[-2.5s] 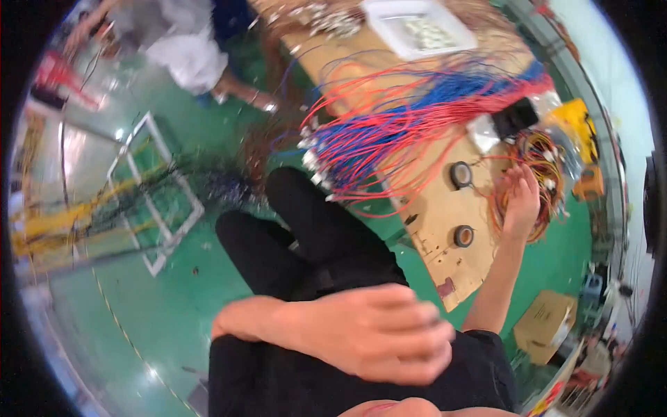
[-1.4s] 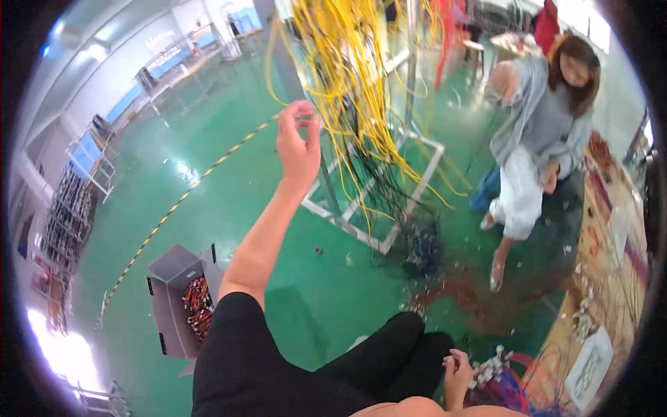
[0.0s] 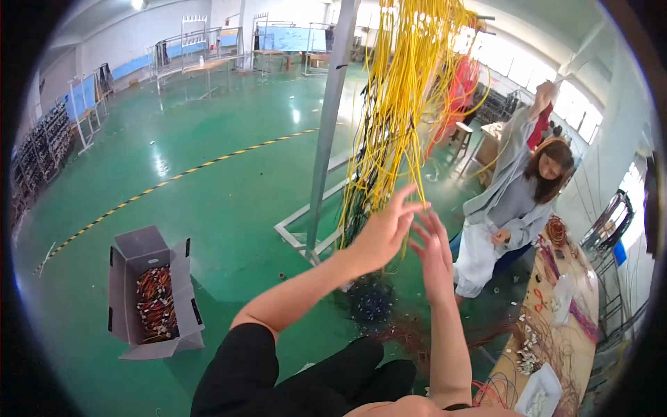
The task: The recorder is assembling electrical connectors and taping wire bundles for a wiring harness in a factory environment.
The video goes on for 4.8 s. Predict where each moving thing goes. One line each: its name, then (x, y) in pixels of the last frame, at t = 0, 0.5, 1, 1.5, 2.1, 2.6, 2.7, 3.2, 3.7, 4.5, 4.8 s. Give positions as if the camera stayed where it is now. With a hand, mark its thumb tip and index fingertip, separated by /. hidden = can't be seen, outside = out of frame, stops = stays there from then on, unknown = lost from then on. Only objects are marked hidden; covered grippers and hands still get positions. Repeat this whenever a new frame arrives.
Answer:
yellow wire with red lead: hidden (417, 173) (307, 213) (279, 221) (101, 189) (203, 383) (226, 400) outside outside (327, 410) (319, 409)
left hand: (413, 214)/(415, 185) (376, 46)/(374, 50) (297, 242)/(300, 254) (235, 290)/(257, 280) unknown
right hand: (442, 238)/(430, 223) (413, 207)/(401, 215) (374, 190)/(376, 176) (280, 221)/(285, 223) (194, 231)/(185, 220) (325, 370)/(327, 370) (367, 364)/(366, 362) (439, 329)/(435, 323) (418, 340)/(410, 334) (317, 380)/(315, 378) (319, 373)/(315, 372)

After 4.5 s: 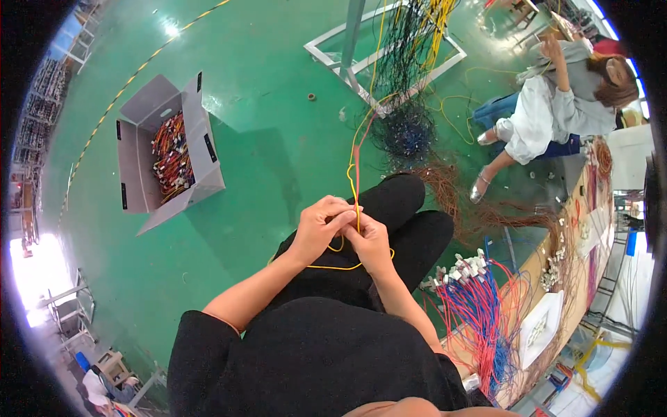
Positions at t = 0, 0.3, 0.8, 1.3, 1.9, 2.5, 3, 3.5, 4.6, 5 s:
yellow wire with red lead: (349, 267) (341, 265) (291, 217) (309, 205) (289, 229) (312, 182) (242, 232) (237, 234) (275, 227) (346, 148)
thin black wire: hidden hidden hidden hidden hidden hidden hidden (413, 55) (322, 165) (347, 115)
left hand: (349, 214)/(353, 202) (335, 201)/(344, 198) (249, 205)/(265, 213) (224, 282)/(220, 284) (307, 161)/(312, 177) (245, 242)/(246, 243) (242, 250)/(248, 249) (246, 252)/(246, 256) (348, 130)/(358, 137) (377, 176)/(368, 185)
right hand: (341, 222)/(339, 219) (344, 212)/(339, 210) (323, 229)/(319, 228) (394, 128)/(386, 123) (357, 163)/(346, 162) (416, 68)/(411, 64) (442, 40)/(433, 36) (428, 36)/(426, 32) (336, 166)/(331, 167) (390, 103)/(389, 105)

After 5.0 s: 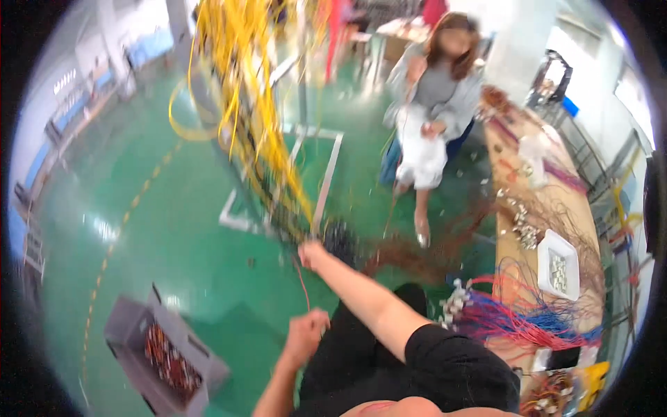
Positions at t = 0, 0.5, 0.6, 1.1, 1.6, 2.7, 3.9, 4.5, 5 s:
yellow wire with red lead: (306, 297) (318, 322) (302, 356) (323, 322) (308, 332) (297, 370) (329, 398) (399, 369) (439, 345)
thin black wire: (297, 261) (298, 275) (300, 283) (313, 248) (282, 279) (322, 304) (328, 341) hidden hidden
left hand: (341, 305)/(340, 313) (329, 283)/(331, 293) (312, 289)/(318, 299) (316, 281)/(321, 293) (291, 322)/(295, 334) (296, 381)/(295, 387) (324, 360)/(330, 357) (563, 293)/(564, 296) (566, 279)/(567, 277)
right hand: (328, 222)/(327, 225) (320, 168)/(318, 176) (302, 179)/(303, 186) (301, 149)/(297, 159) (272, 111)/(269, 126) (354, 208)/(360, 210) (348, 339)/(320, 336) (467, 315)/(467, 303) (465, 318)/(464, 319)

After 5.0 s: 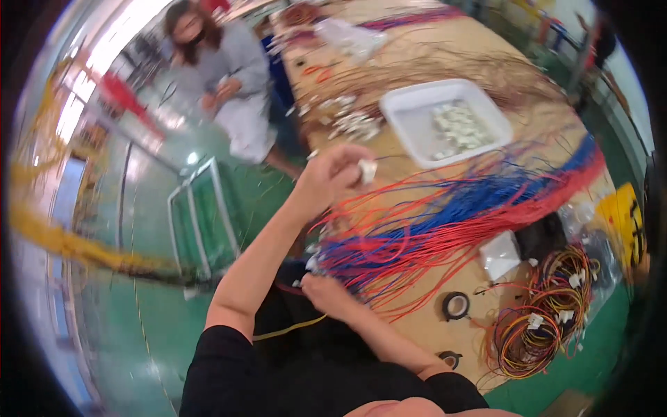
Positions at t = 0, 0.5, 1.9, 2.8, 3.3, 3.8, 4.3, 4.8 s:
yellow wire with red lead: (292, 327) (244, 338) (217, 323) (222, 327) (207, 326) (210, 318) (234, 314) (231, 320)
white four-slot connector: (367, 171) (210, 305) (203, 303) (205, 302) (206, 304) (208, 304) (209, 311) (220, 323)
left hand: (360, 167)/(368, 159) (209, 309)/(205, 295) (189, 302)/(201, 292) (191, 299)/(205, 290) (192, 301)/(205, 291) (194, 301)/(207, 293) (211, 317)/(206, 305) (227, 330)/(214, 320)
right hand: (305, 286)/(310, 285) (258, 313)/(255, 309) (223, 313)/(223, 308) (228, 311)/(227, 306) (218, 301)/(214, 315) (217, 307)/(221, 309) (235, 318)/(237, 316) (232, 323)/(235, 322)

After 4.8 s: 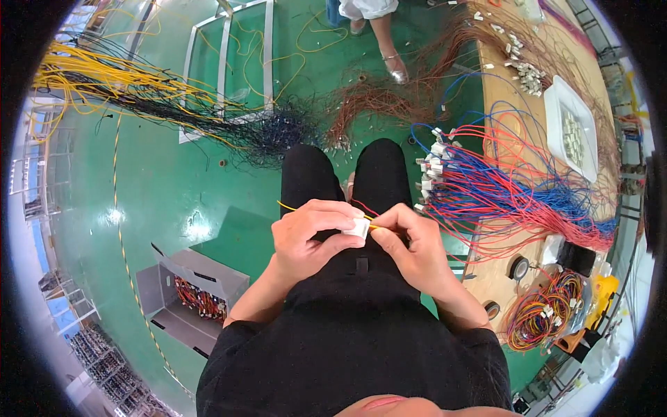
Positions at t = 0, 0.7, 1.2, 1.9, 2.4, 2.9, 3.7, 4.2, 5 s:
yellow wire with red lead: (373, 224) (371, 228) (359, 230) (306, 233) (302, 263) (265, 304) (349, 207) (327, 221) (264, 232)
white four-slot connector: (357, 227) (360, 236) (346, 236) (320, 278) (291, 310) (202, 354) (414, 164) (261, 213) (291, 214)
red and blue wire pair with white connector: hidden hidden hidden hidden hidden hidden (430, 164) (290, 209) (330, 217)
left hand: (365, 239)/(352, 222) (365, 244)/(358, 235) (354, 252)/(343, 227) (337, 284)/(322, 267) (279, 327)/(288, 322) (205, 360)/(213, 354) (430, 172)/(429, 162) (282, 212)/(283, 205) (308, 216)/(324, 218)
right hand: (376, 229)/(379, 228) (373, 237)/(371, 239) (360, 241)/(363, 241) (346, 257)/(343, 255) (345, 175)/(343, 173) (389, 92)/(382, 91) (444, 236)/(444, 236) (386, 238)/(388, 237) (347, 232)/(349, 234)

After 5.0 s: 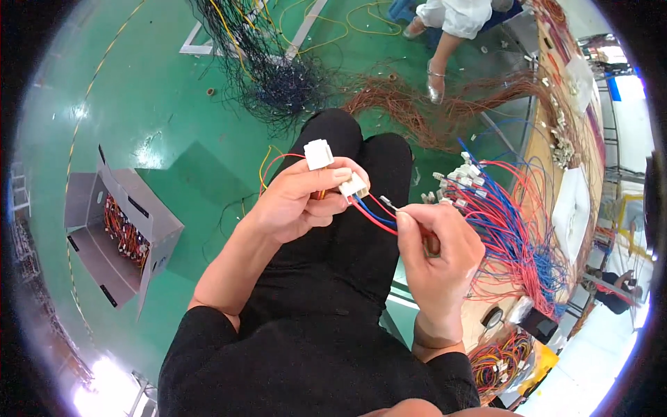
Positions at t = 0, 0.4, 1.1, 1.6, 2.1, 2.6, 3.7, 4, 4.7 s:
yellow wire with red lead: (269, 162) (281, 167) (281, 181) (279, 188) (266, 190) (264, 182) (292, 128) (268, 125) (367, 132)
thin black wire: (224, 214) (236, 220) (239, 231) (239, 236) (227, 237) (215, 245) hidden hidden hidden
white four-slot connector: (318, 154) (325, 158) (322, 162) (312, 172) (315, 196) (307, 211) (274, 190) (224, 181) (272, 117)
red and blue wire pair with white connector: (353, 187) (351, 190) (360, 184) (359, 190) (370, 206) (363, 216) (313, 220) stops
thin brown wire: hidden hidden hidden hidden hidden hidden hidden (485, 120) (374, 155)
left hand: (344, 168)/(363, 182) (347, 169)/(368, 192) (346, 173)/(373, 191) (343, 185)/(371, 195) (363, 217)/(369, 204) (353, 222)/(359, 212) (272, 197)/(279, 189) (243, 169)/(257, 172) (291, 134)/(292, 150)
right hand: (404, 211)/(408, 215) (396, 220)/(403, 224) (412, 217)/(416, 224) (393, 225)/(399, 229) (385, 219)/(393, 223) (376, 223)/(376, 225) (455, 133)/(459, 139) (460, 114)/(458, 115) (238, 201)/(245, 198)

